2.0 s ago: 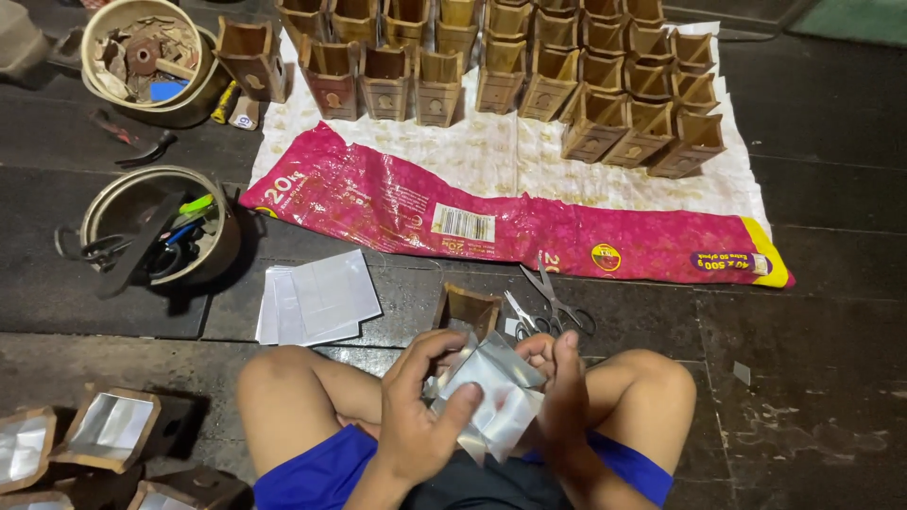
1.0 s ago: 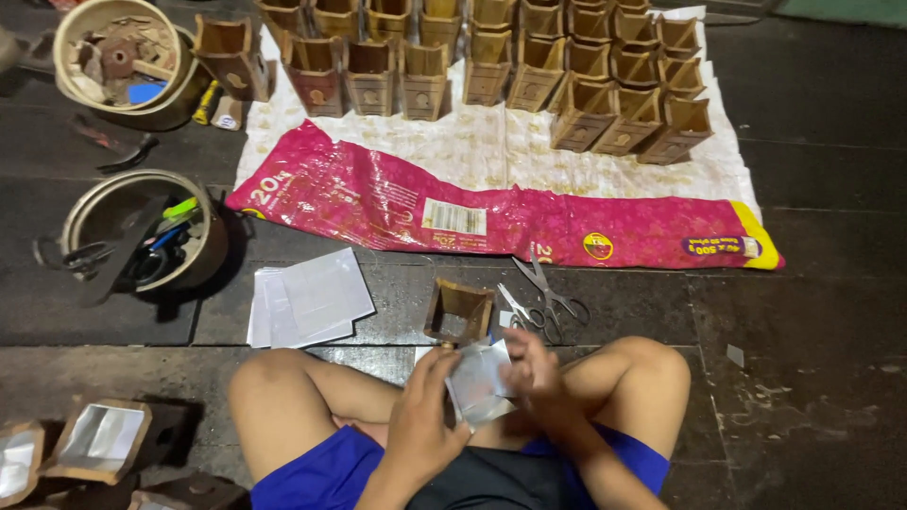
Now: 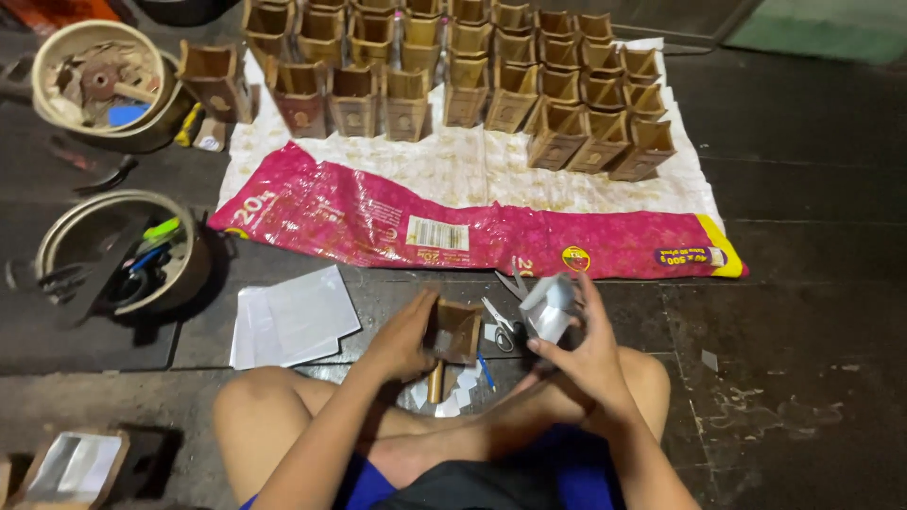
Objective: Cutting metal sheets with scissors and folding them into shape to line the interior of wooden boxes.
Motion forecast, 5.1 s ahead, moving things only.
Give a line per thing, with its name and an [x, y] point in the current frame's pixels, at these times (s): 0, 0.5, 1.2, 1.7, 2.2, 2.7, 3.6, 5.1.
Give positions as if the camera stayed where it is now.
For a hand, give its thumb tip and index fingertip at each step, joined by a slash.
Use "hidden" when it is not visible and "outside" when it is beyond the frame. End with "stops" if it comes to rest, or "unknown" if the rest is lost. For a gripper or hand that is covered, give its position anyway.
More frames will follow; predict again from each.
folded metal liner: [553, 310] [545, 327] [445, 323] [445, 319] [443, 320] [442, 320] [443, 329] [453, 325]
left hand: [426, 364]/[440, 291] [437, 379]/[419, 313] [440, 364]/[412, 282] [446, 357]/[408, 293] [435, 353]/[425, 341] [436, 349]/[426, 333] [422, 314]/[423, 301] [456, 345]/[441, 301]
right hand: [537, 348]/[579, 276] [527, 362]/[581, 298] [460, 356]/[440, 283] [461, 347]/[439, 286] [456, 348]/[440, 291] [454, 350]/[439, 291] [455, 360]/[430, 298] [473, 312]/[472, 311]

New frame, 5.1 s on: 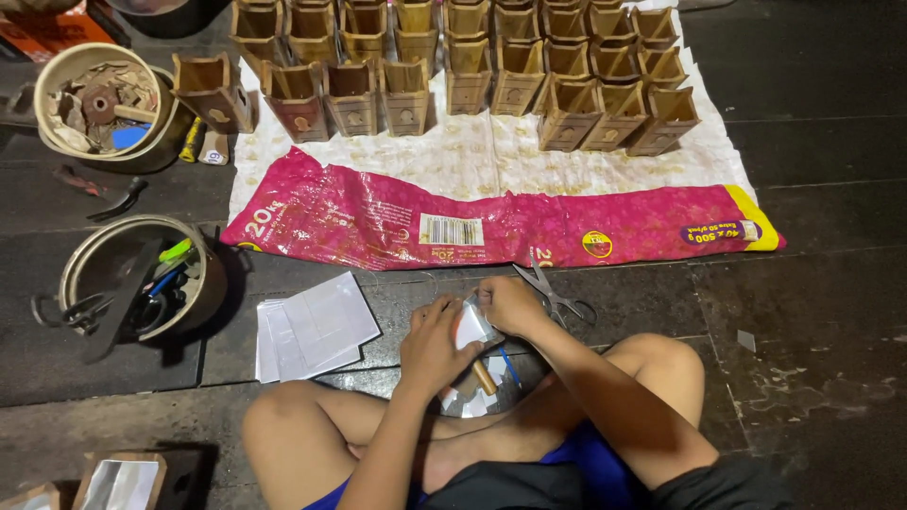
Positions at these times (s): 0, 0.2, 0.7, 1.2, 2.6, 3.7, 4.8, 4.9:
wooden box with handle: [472, 330] [472, 330] [468, 334] [458, 334] [463, 338] [462, 338] [471, 309] [480, 306]
left hand: [476, 347]/[458, 302] [476, 349]/[459, 303] [469, 343]/[454, 305] [434, 330]/[419, 307] [443, 339]/[431, 318] [434, 319]/[432, 306] [449, 353]/[429, 315] [454, 362]/[433, 320]
right hand: [492, 310]/[490, 310] [491, 314]/[492, 310] [475, 311]/[485, 306] [460, 304]/[469, 299] [460, 312]/[468, 304] [462, 313]/[465, 306] [511, 333]/[510, 288] [522, 339]/[520, 290]

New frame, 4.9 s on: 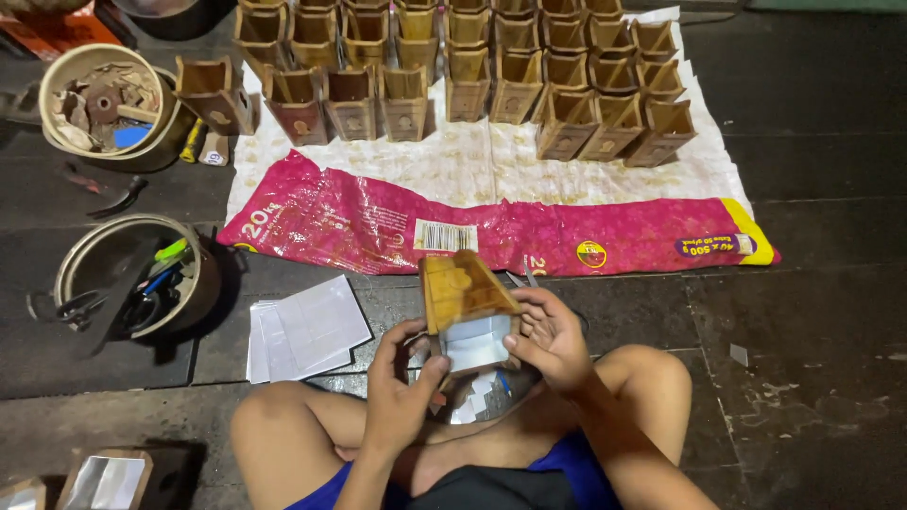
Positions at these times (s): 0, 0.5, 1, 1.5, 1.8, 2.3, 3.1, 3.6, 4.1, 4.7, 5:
folded metal liner: [476, 341] [504, 371] [499, 401] [509, 402] [516, 397] [509, 411] [516, 450] [480, 437] [476, 433] [475, 410] [461, 385]
wooden box with handle: [471, 312] [491, 327] [496, 380] [506, 402] [516, 399] [485, 377] [503, 378] [474, 389] [469, 391] [470, 398] [461, 387]
left hand: [443, 367]/[423, 325] [463, 406]/[432, 358] [494, 449]/[425, 383] [526, 484]/[439, 390] [541, 488]/[438, 390] [478, 440]/[437, 374] [473, 480]/[428, 386] [451, 457]/[412, 361] [442, 449]/[411, 360] [445, 443]/[398, 357] [433, 414]/[390, 351]
right hand: [512, 346]/[512, 297] [528, 396]/[548, 303] [519, 431]/[545, 340] [582, 430]/[555, 350] [615, 413]/[567, 356] [522, 373]/[528, 317] [563, 444]/[567, 358] [527, 427]/[545, 352] [515, 425]/[531, 356] [508, 452]/[514, 332] [488, 430]/[494, 323]

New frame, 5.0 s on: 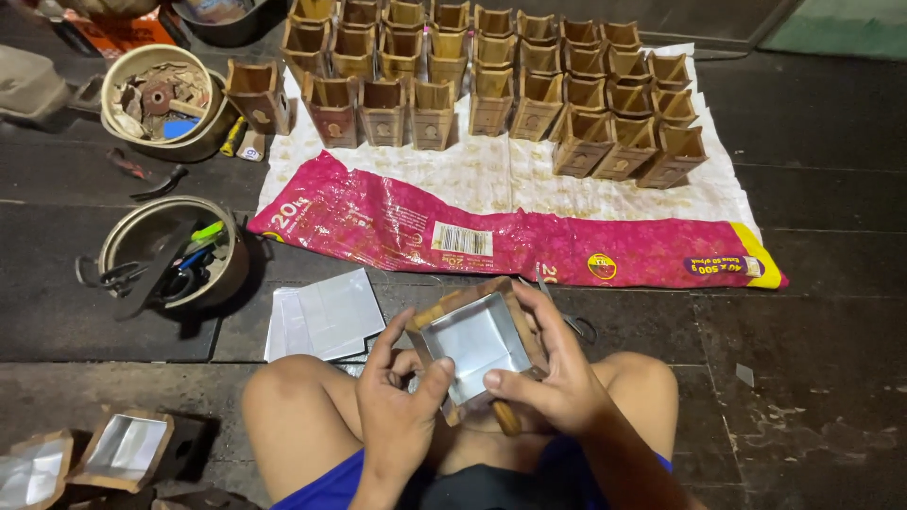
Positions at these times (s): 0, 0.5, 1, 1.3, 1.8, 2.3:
folded metal liner: [475, 346] [464, 336] [451, 323] [454, 330] [403, 391] outside
wooden box with handle: [475, 347] [464, 341] [454, 353] [456, 363] [403, 392] outside
left hand: [447, 371]/[411, 314] [436, 357]/[398, 307] [406, 323]/[425, 334] [408, 329]/[432, 334] [364, 414]/[344, 377] outside
right hand: [498, 383]/[508, 291] [506, 369]/[493, 288] [512, 320]/[492, 309] [511, 325]/[496, 318] [483, 366]/[463, 324] [492, 384]/[489, 370]

